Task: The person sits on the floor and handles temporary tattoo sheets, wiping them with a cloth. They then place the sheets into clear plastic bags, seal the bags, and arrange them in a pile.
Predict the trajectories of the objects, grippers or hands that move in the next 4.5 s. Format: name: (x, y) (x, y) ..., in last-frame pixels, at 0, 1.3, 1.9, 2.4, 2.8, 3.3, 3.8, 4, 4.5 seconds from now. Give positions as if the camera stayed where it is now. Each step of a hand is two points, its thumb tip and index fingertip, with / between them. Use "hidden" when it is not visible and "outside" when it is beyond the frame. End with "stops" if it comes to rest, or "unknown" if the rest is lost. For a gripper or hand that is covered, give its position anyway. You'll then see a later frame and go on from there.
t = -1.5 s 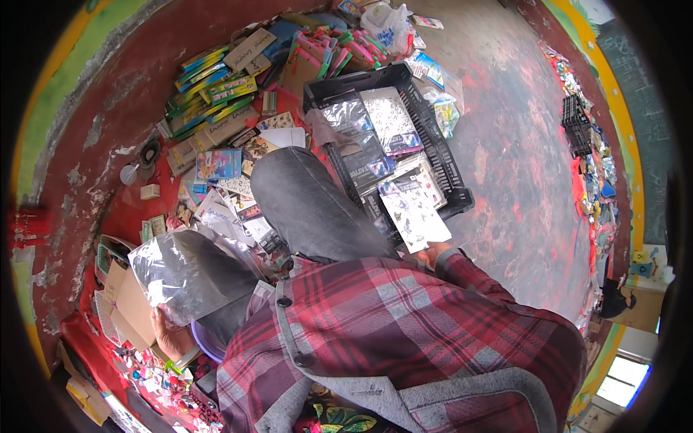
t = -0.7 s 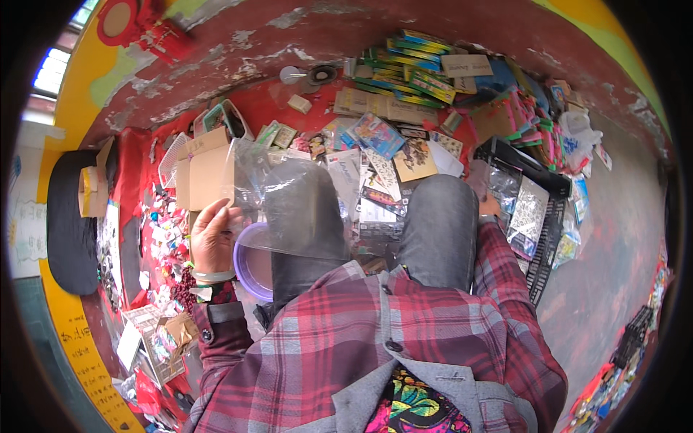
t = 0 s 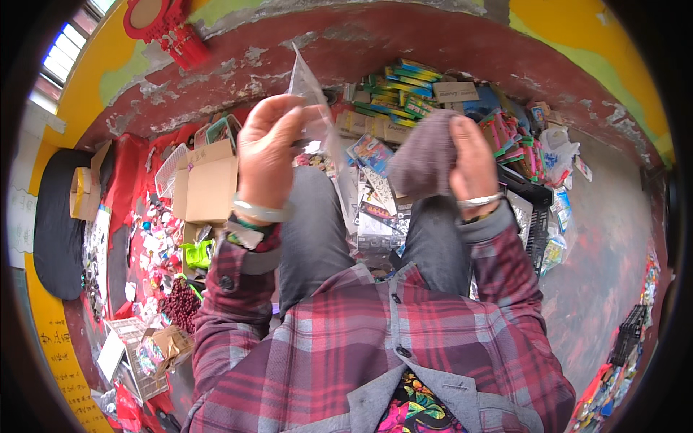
clear plastic bag: (323, 135) (385, 147) (340, 132) (328, 131) (361, 112) (362, 126) (338, 115) (350, 119) (332, 119)
gray-brown cloth: (422, 157) (446, 200) (446, 161) (441, 106) (331, 174) (315, 167) (341, 143) (312, 148) (321, 173)
left hand: (295, 111)/(301, 101) (318, 139)/(332, 124) (305, 143)/(332, 121) (303, 158)/(326, 121) (290, 155)/(322, 134) (283, 160)/(317, 118) (287, 148)/(343, 112) (278, 155)/(328, 116) (275, 154)/(325, 110)
right hand: (455, 125)/(446, 120) (433, 135)/(425, 133) (334, 176)/(330, 154) outside (319, 147)/(313, 119) (301, 187)/(302, 141) (342, 173)/(341, 134) (318, 185)/(311, 148) (342, 212)/(327, 187)

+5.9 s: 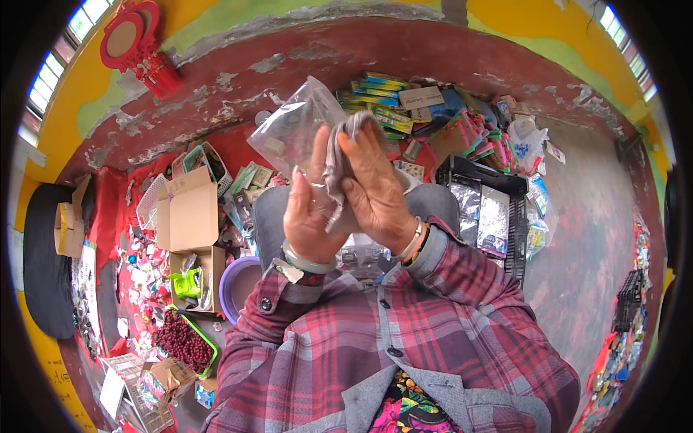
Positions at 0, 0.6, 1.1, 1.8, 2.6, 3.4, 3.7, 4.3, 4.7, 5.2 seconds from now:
clear plastic bag: (306, 141) (314, 146) (324, 149) (312, 146) (338, 175) (321, 199) (334, 203) (360, 175) (359, 163) (352, 183)
gray-brown cloth: (341, 157) (339, 158) (347, 150) (340, 147) (356, 162) (396, 191) (389, 201) (421, 187) (420, 189) (417, 194)
left hand: (291, 176)/(323, 141) (282, 170)/(332, 138) (280, 172)/(339, 140) (284, 167)/(326, 139) (312, 185)/(352, 149) (244, 190)/(283, 157) (268, 174)/(314, 152) (309, 190)/(317, 176) (286, 174)/(299, 171) (297, 172)/(317, 171)
right hand: (337, 188)/(333, 143) (341, 188)/(329, 153) (343, 183)/(337, 148) (331, 203)/(315, 174) (358, 141)/(350, 124) (388, 145)/(360, 158) (384, 138)/(357, 154) (411, 139)/(395, 123) (412, 142)/(397, 127) (405, 144)/(385, 139)

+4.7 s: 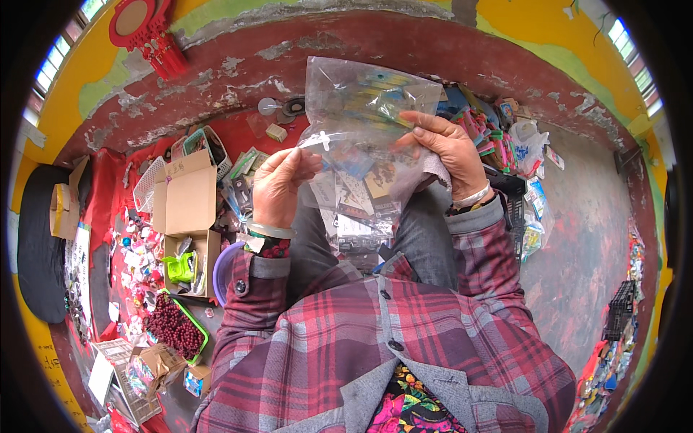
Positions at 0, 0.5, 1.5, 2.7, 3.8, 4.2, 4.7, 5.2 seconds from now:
clear plastic bag: (366, 146) (358, 165) (286, 114) (323, 105) (288, 149) (309, 134) (331, 121) (333, 120)
gray-brown cloth: (424, 175) (422, 180) (401, 203) (393, 169) (407, 191) (423, 91) (300, 163) (312, 145)
left hand: (292, 153)/(305, 151) (304, 151)/(323, 153) (232, 153)/(243, 134) (259, 147)/(281, 138) (264, 157)/(268, 124) (288, 162)/(311, 116) (286, 147)/(320, 115) (293, 145)/(325, 117)
right hand: (419, 129)/(405, 114) (412, 131)/(393, 125) (383, 163)/(376, 159) (390, 141)/(385, 133) (416, 157)/(405, 138) (485, 9)/outside (307, 186)/(300, 146) (326, 160)/(321, 127)

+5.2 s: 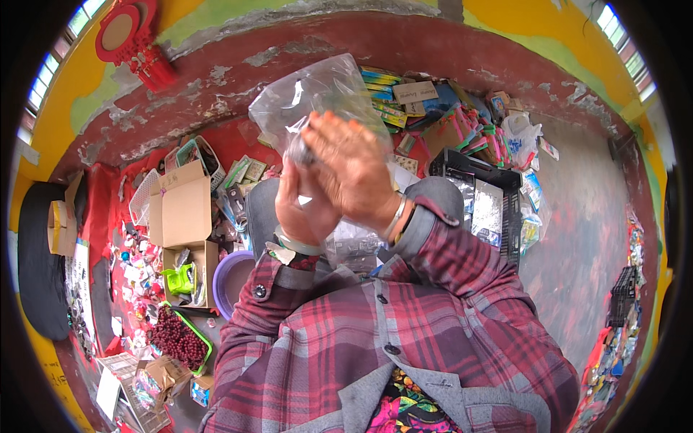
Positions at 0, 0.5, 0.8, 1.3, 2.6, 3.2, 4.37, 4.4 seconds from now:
clear plastic bag: (323, 128) (314, 134) (322, 170) (332, 158) (279, 163) (290, 164) (254, 194) (251, 196)
gray-brown cloth: (303, 154) (309, 134) (355, 138) (376, 88) (405, 126) (439, 166) (433, 215) (433, 215)
butterfly tattoo sheet: (467, 278) (467, 278) (467, 278) (467, 278) (467, 278) (467, 278) (457, 299) (457, 298)
left hand: (284, 155)/(315, 124) (277, 160)/(304, 127) (270, 156)/(295, 121) (276, 153)/(306, 121) (223, 165)/(238, 133) (245, 158)/(261, 132) (219, 186)/(224, 183) (219, 188)/(224, 186)
right hand: (318, 169)/(311, 135) (322, 150)/(317, 122) (354, 139)/(352, 143) (376, 95)/(375, 80) (411, 104)/(407, 100) (454, 157)/(452, 158) (477, 307)/(485, 310) (475, 304)/(483, 306)

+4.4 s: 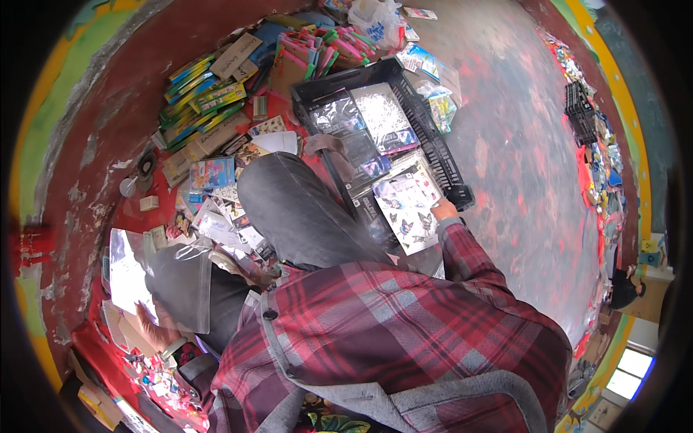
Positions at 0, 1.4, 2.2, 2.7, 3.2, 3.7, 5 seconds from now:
clear plastic bag: (160, 281) (115, 370) (115, 370) (115, 370) (146, 318) (132, 324) (164, 317)
butterfly tattoo sheet: (408, 211) (145, 269) (125, 245) (146, 181) (189, 167) (195, 171) (184, 161)
left hand: (135, 304)/(138, 295) (138, 278)/(145, 244) (120, 287)/(115, 270) (141, 290)/(132, 274) (213, 302)/(198, 294) (175, 311)/(169, 308) (162, 330)/(164, 323)
right hand: (429, 208)/(439, 203) (199, 175)/(194, 169) (219, 200)/(204, 189) (249, 164)/(240, 144) (278, 158)/(269, 136) (278, 165)/(268, 141) (280, 152)/(271, 126)

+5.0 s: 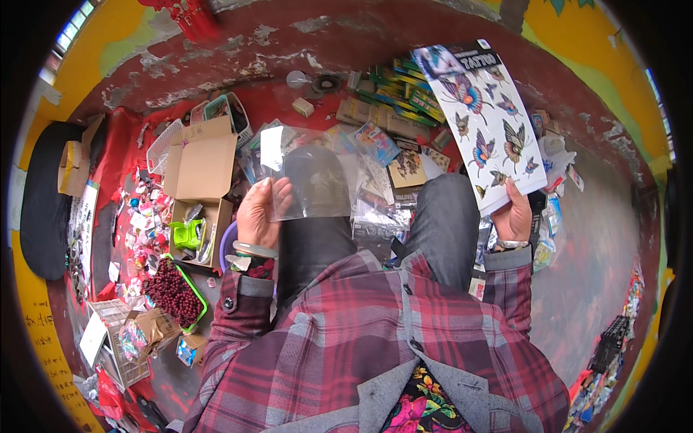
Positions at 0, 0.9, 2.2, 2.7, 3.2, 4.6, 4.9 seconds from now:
clear plastic bag: (312, 173) (323, 195) (342, 183) (332, 193) (333, 197) stops
butterfly tattoo sheet: (485, 121) (478, 122) (379, 111) (344, 120) (346, 118) hidden (344, 123)
left hand: (263, 181)/(270, 179) (265, 204)/(271, 204) (313, 180)/(313, 182) (309, 185)/(315, 188) (281, 203)/(276, 191) (297, 165)/(302, 169) (298, 170)/(301, 170)
right hand: (510, 182)/(509, 162) (505, 173)/(503, 157) (424, 163)/(416, 150) (386, 161)/(377, 148) (388, 161)/(379, 147) unknown

